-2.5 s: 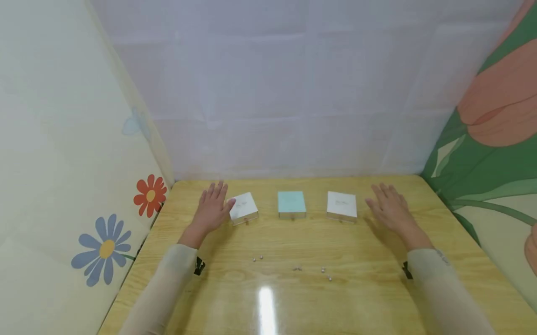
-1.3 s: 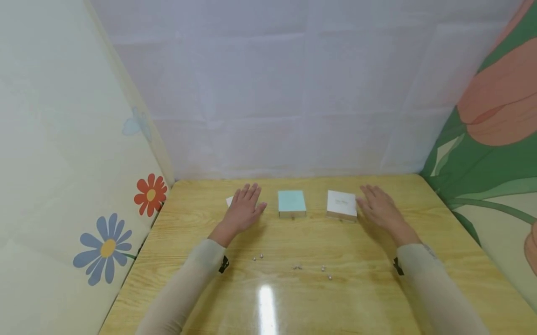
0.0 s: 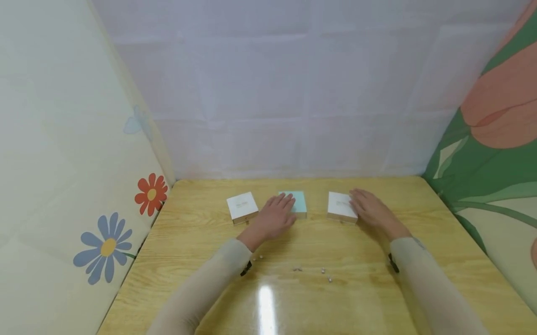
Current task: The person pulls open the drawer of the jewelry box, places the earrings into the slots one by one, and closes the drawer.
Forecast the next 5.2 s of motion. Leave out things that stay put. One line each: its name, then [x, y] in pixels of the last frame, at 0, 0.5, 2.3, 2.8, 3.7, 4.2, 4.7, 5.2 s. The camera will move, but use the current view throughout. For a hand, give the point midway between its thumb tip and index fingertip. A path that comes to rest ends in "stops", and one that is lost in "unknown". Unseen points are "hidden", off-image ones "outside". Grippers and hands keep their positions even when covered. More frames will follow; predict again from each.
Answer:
left hand: [300, 208] [316, 215] [337, 218] [342, 226] [350, 227] stops

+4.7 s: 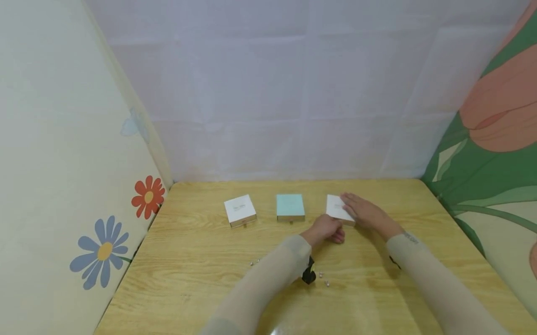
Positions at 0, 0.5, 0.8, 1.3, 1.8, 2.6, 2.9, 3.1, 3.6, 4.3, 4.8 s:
left hand: [349, 227] [349, 227] [347, 229] [347, 231] [347, 235] [347, 238] [348, 240] [348, 242] [348, 246] stops

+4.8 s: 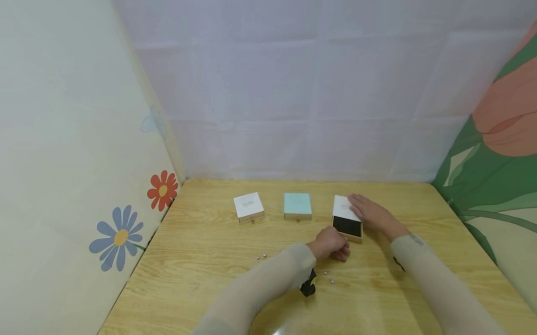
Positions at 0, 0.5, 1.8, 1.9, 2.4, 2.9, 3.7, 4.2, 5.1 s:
left hand: [353, 249] [353, 249] [354, 246] [353, 245] [344, 247] [343, 233] [347, 207] stops

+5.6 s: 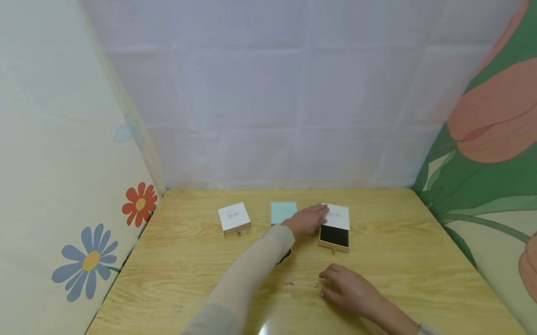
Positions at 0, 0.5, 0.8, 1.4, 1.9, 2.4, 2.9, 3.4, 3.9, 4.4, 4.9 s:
small pearl earring: [322, 295] [322, 295] [321, 294] [321, 295] hidden hidden hidden [328, 275] [333, 257] [334, 249] [338, 244]
right hand: [326, 289] [325, 298] [324, 300] [324, 301] [326, 302] [327, 298] [327, 291] [331, 275] [337, 257] [339, 249] [344, 243]

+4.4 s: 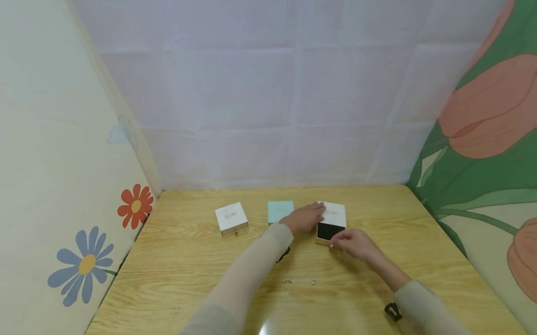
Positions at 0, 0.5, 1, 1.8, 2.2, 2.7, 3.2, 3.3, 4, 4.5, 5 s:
small pearl earring: [331, 246] [335, 241] [337, 239] stops

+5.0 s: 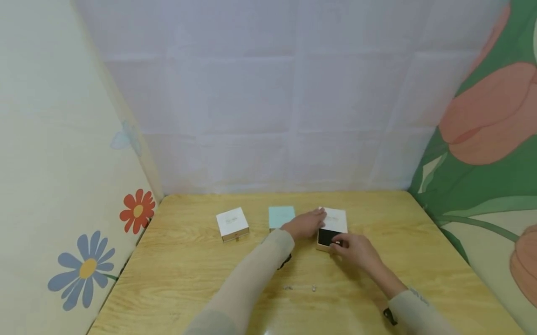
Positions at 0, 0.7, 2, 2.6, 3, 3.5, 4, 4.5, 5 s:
right hand: [337, 246] [322, 264] [316, 293] stops

